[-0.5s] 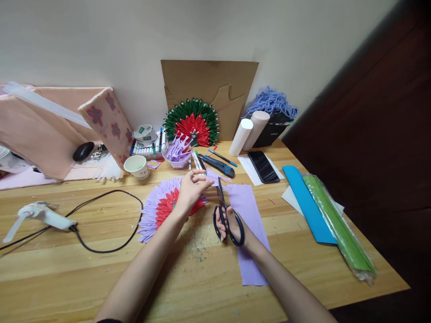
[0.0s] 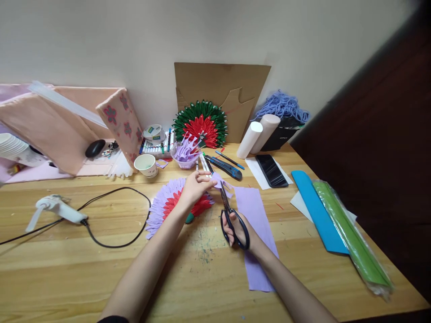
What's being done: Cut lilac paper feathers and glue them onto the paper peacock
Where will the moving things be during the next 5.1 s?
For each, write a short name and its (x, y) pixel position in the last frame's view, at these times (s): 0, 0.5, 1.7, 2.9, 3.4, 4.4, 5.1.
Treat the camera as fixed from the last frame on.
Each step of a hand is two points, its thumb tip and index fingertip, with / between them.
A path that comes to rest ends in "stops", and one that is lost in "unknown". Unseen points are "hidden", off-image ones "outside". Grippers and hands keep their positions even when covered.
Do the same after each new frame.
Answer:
black scissors: (230, 218) (229, 221) (230, 220) (230, 218) (234, 216) (250, 217) (250, 217)
notched lilac paper strip: (219, 180) (210, 187) (222, 188) (224, 192) stops
small lilac paper feather: hidden hidden hidden (219, 187) (217, 184) (203, 172) (191, 165)
left hand: (219, 182)/(212, 174) (219, 188)/(212, 179) (221, 191)/(216, 181) (221, 190)/(218, 182) (219, 187)/(217, 180) (206, 171)/(204, 171) (191, 164)/(191, 162)

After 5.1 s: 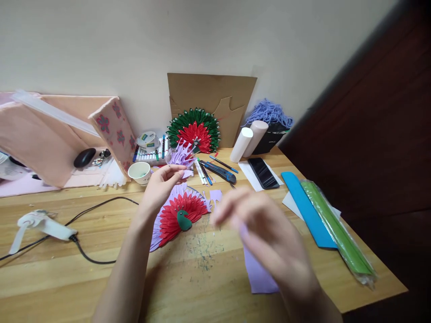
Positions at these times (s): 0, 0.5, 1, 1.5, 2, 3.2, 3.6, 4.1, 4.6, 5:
notched lilac paper strip: (215, 196) (230, 192) hidden hidden hidden hidden hidden hidden hidden hidden
small lilac paper feather: (188, 172) (193, 177) (208, 185) (210, 185) (211, 188) (210, 186) (210, 188) (211, 188) (209, 186) (210, 183)
left hand: (188, 171)/(187, 169) (196, 178)/(197, 172) (212, 186)/(209, 176) (212, 187)/(213, 185) (212, 186)/(213, 192) (213, 189)/(212, 189) (214, 190)/(214, 192) (212, 188)/(213, 193) (209, 185)/(210, 191) (211, 185)/(213, 184)

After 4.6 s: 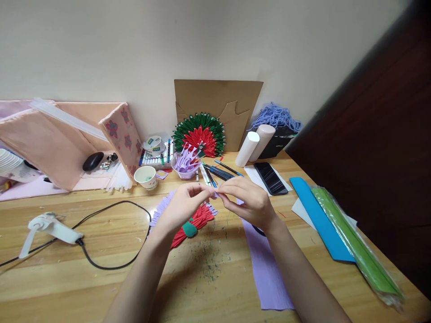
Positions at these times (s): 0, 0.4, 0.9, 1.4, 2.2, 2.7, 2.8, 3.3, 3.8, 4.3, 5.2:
left hand: (216, 191)/(217, 198) (218, 191)/(220, 190) (220, 193)/(224, 191) (220, 195)/(223, 197) (218, 191)/(221, 195) (220, 191)/(221, 193) (219, 191)/(220, 191) (217, 190)/(219, 189) (217, 192)/(218, 193) (215, 191)/(216, 192) (221, 193)/(221, 194)
right hand: (223, 197)/(215, 194) (222, 191)/(219, 189) (225, 193)/(222, 192) (225, 194)/(225, 195) (223, 196)/(218, 192) (225, 191)/(221, 189) (225, 190)/(221, 189) (227, 189)/(223, 187) (226, 192)/(223, 193) (229, 191)/(229, 192) (228, 195)/(223, 193)

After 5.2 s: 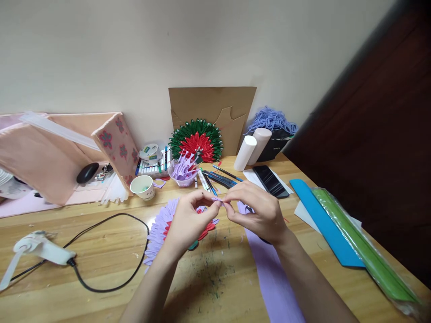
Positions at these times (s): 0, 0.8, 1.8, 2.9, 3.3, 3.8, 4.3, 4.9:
right hand: (228, 204)/(223, 203) (225, 199)/(225, 199) (222, 198)/(219, 194) (231, 196)/(230, 195) (224, 203)/(224, 203) (225, 204)/(219, 204) stops

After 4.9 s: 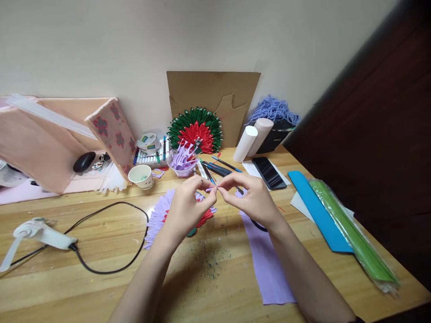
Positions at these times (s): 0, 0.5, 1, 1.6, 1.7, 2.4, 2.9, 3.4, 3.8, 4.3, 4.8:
small lilac paper feather: (215, 188) (210, 188) (217, 189) (218, 185) (217, 185) (214, 182) (215, 183) (211, 184) (212, 184) (212, 183) (174, 232)
left hand: (214, 191)/(216, 191) (209, 189)/(211, 189) (214, 193)/(216, 193) (213, 186)/(216, 184) (212, 184)/(214, 185) (211, 180)/(211, 179) (211, 180)/(212, 178) (211, 180)/(208, 186) (210, 181)/(209, 186) (206, 176)/(209, 187) (168, 220)/(177, 249)
right hand: (222, 191)/(219, 189) (230, 187)/(230, 187) (224, 192)/(222, 192) (221, 186)/(221, 193) (220, 186)/(218, 192) (222, 186)/(219, 183) (223, 186)/(220, 184) (221, 190)/(218, 191) (220, 189)/(217, 189) (222, 190)/(216, 190) (197, 242)/(179, 244)

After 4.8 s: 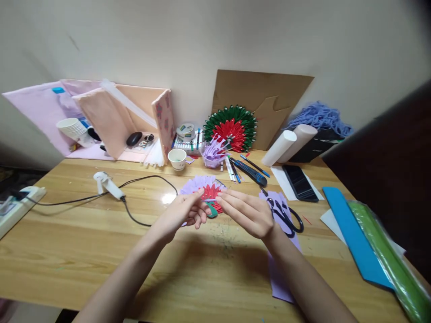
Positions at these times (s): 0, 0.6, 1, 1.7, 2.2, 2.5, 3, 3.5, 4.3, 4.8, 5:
small lilac paper feather: (211, 199) (138, 226) (100, 215) (85, 220) (86, 221) (86, 221) (87, 221) (83, 222) (135, 211) (233, 173) (235, 171)
white hot glue gun: (110, 186) (110, 186) (110, 189) (110, 211) (110, 212) (111, 211) (111, 210) (114, 203) (103, 189) stops
left hand: (207, 189)/(210, 214) (138, 218)/(142, 230) (95, 216)/(103, 215) (78, 221)/(87, 221) (81, 221)/(90, 221) (81, 221)/(89, 220) (80, 222)/(88, 221) (75, 222)/(84, 222) (130, 209)/(136, 212) (227, 168)/(227, 175) (230, 168)/(230, 174)
right hand: (229, 211)/(215, 208) (151, 230)/(140, 233) (114, 197)/(120, 190) (105, 225)/(109, 225) (106, 225)/(111, 227) (107, 225)/(109, 224) (108, 223)/(112, 225) (105, 215)/(108, 214) (152, 205)/(152, 198) (243, 182)/(245, 172) (247, 178)/(247, 170)

